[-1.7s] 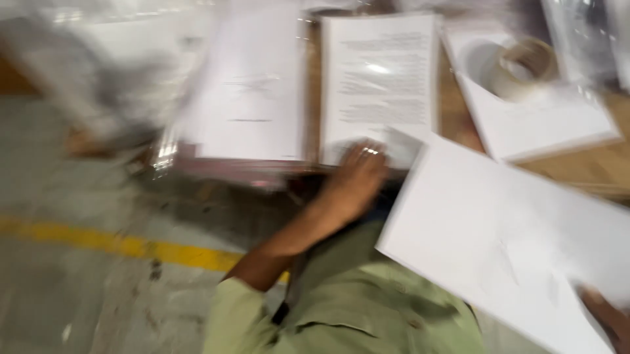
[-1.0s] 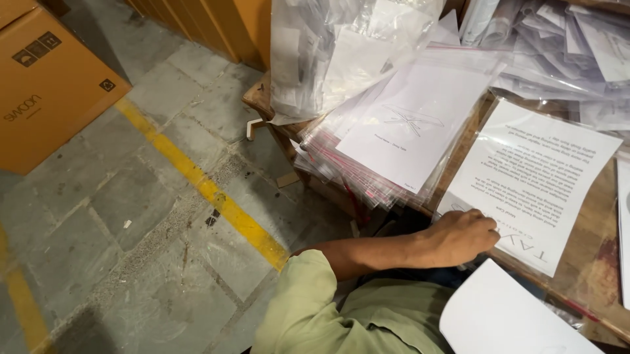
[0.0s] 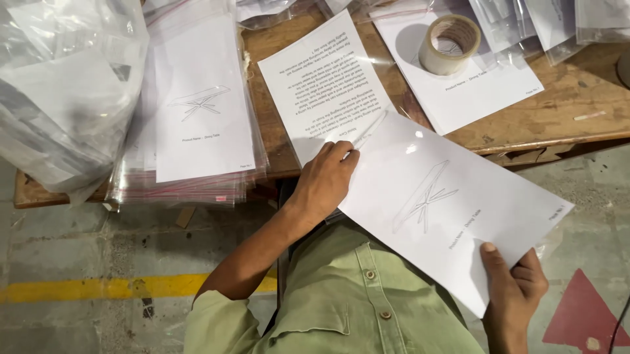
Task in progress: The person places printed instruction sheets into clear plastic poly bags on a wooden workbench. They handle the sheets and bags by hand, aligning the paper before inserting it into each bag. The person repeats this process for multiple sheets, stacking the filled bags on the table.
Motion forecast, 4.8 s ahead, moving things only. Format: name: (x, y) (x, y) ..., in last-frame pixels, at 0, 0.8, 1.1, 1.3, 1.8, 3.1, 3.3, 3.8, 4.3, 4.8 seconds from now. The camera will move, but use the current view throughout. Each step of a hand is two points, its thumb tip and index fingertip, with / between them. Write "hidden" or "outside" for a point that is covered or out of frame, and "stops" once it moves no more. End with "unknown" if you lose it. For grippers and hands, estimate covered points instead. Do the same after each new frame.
table diagram instruction sheet: (448, 206) (430, 179) (411, 163) (395, 158) (372, 129) (368, 115) (369, 120) (306, 78) (230, 82) (231, 74)
poly bag with printed text sheet: (330, 98) (324, 98) (331, 99) (333, 101) (365, 122) (372, 119) (376, 124) (311, 87) (237, 89) (236, 79)
table assembly instruction booklet: (463, 74) (463, 74) (463, 74) (463, 74) (463, 74) (463, 74) (463, 74) (463, 74) (463, 74) (465, 59)
left hand: (347, 166)/(354, 153) (340, 173)/(354, 145) (342, 179)/(355, 150) (339, 178)/(351, 149) (356, 193)/(371, 166) (352, 198)/(332, 175) (349, 190)/(354, 185) (268, 144)/(245, 107) (195, 139)/(167, 122) (259, 114)/(245, 99)
right hand: (483, 245)/(487, 240) (456, 222)/(462, 206) (440, 211)/(444, 197) (424, 211)/(417, 202) (396, 187)/(391, 184) (393, 178)/(386, 190) (393, 181)/(390, 200) (376, 215)/(364, 214) (434, 171)/(432, 164) (444, 122)/(458, 100)

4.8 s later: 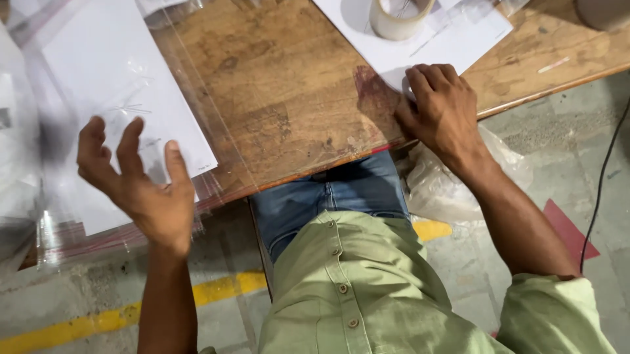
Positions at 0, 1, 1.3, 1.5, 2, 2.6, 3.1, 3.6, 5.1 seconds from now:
table assembly instruction booklet: (413, 29) (321, 101) (306, 80) (281, 77) (275, 85) (276, 74) (286, 80) stops
roll of clear packing tape: (401, 12) (396, 41) (426, 18) stops
left hand: (170, 143)/(143, 130) (297, 142)/(291, 112) (279, 137)/(282, 119) (265, 143)/(266, 126) (261, 144)/(259, 127) (267, 138)/(235, 121) (282, 149)/(266, 137) (282, 150)/(266, 136) (294, 152)/(278, 135)
right hand: (400, 101)/(413, 71) (383, 93)/(398, 70) (410, 69)/(431, 26) (344, 90)/(374, 34) (335, 91)/(340, 68) (338, 117)/(348, 105) (351, 108)/(363, 108) (350, 105)/(366, 107) (357, 102)/(363, 101)

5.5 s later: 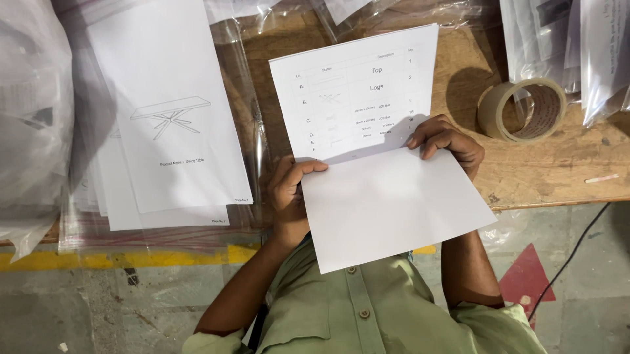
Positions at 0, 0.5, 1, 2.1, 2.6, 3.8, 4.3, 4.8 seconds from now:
table assembly instruction booklet: (362, 143) (368, 145) (367, 144) (367, 146) (360, 139) (369, 141) (334, 149) (332, 73)
left hand: (339, 193)/(324, 167) (336, 191)/(324, 168) (338, 196)/(322, 170) (339, 196)/(322, 170) (322, 180)/(317, 165) (323, 155)/(322, 143) (294, 146)/(292, 140) (281, 69)/(291, 46)
right hand: (422, 166)/(423, 159) (427, 160)/(431, 157) (422, 162)/(432, 161) (428, 156)/(436, 157) (432, 144)/(475, 118) unknown

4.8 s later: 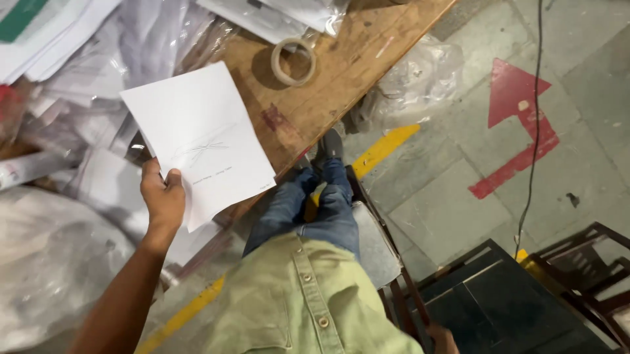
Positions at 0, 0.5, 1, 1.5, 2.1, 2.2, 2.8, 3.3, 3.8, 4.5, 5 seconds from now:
table assembly instruction booklet: (202, 146) (153, 197) (175, 224) (180, 219) (176, 215) (179, 214) (190, 204) (178, 215) (164, 229) (170, 258) (176, 283)
wooden workbench drawer: hidden hidden (324, 139) (314, 141) (324, 130) (325, 130) (354, 121) (341, 120) (333, 123) (320, 124) hidden
left hand: (173, 172)/(167, 157) (125, 231)/(121, 228) (147, 256)/(138, 246) (155, 248)/(149, 237) (156, 247)/(151, 239) (158, 245)/(154, 239) (173, 235)/(171, 232) (170, 248)/(168, 241) (163, 264)/(158, 258) (169, 295)/(160, 288) (180, 317)/(173, 310)

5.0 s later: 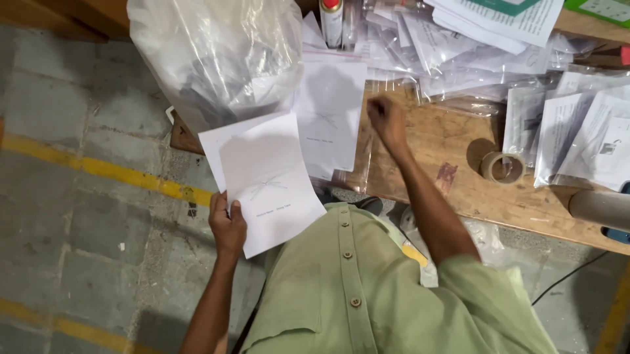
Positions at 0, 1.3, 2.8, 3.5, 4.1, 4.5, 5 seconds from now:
table assembly instruction booklet: (264, 183) (258, 185) (267, 186) (285, 177) (283, 177) (274, 161) (274, 165)
bundle of clear poly bags: (379, 54) (369, 44) (370, 50) (367, 83) (365, 67) (369, 73) (374, 88)
left hand: (235, 204)/(233, 192) (228, 198)/(227, 187) (236, 197)/(238, 186) (251, 187)/(251, 176) (254, 192)/(252, 179) (249, 184)/(247, 175) (247, 185)/(246, 176)
right hand: (369, 110)/(369, 106) (368, 53)/(367, 46) (382, 59)/(396, 57) (376, 129)/(385, 131) (365, 101)/(377, 75) (389, 65)/(387, 71) (413, 44)/(406, 45)

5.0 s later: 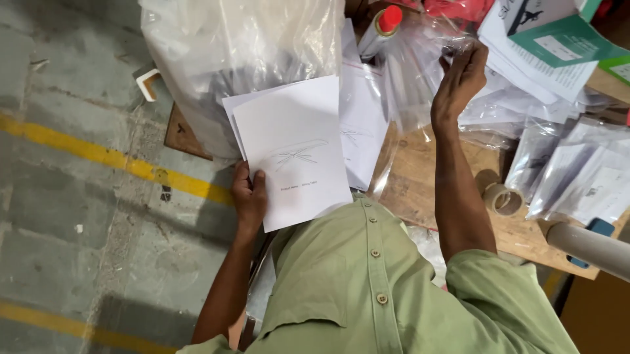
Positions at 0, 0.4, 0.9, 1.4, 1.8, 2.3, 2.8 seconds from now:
table assembly instruction booklet: (292, 152) (298, 150) (300, 153) (295, 162) (357, 149) (441, 193) (457, 320)
bundle of clear poly bags: (408, 84) (408, 91) (408, 91) (410, 60) (450, 66) (450, 66) hidden
empty clear poly bag: (448, 54) (576, 101) (411, 203) (393, 157) (415, 234) (381, 297) (275, 308)
left hand: (260, 172)/(259, 161) (265, 167)/(265, 157) (266, 169)/(267, 158) (268, 174)/(267, 161) (326, 148)/(327, 140) (436, 169)/(442, 164) (457, 272)/(472, 290)
right hand: (465, 45)/(456, 45) (581, 100)/(610, 83) (419, 176)/(422, 161) (386, 97)/(393, 105) (433, 219)/(433, 221) (401, 316)/(389, 319) (274, 335)/(268, 337)

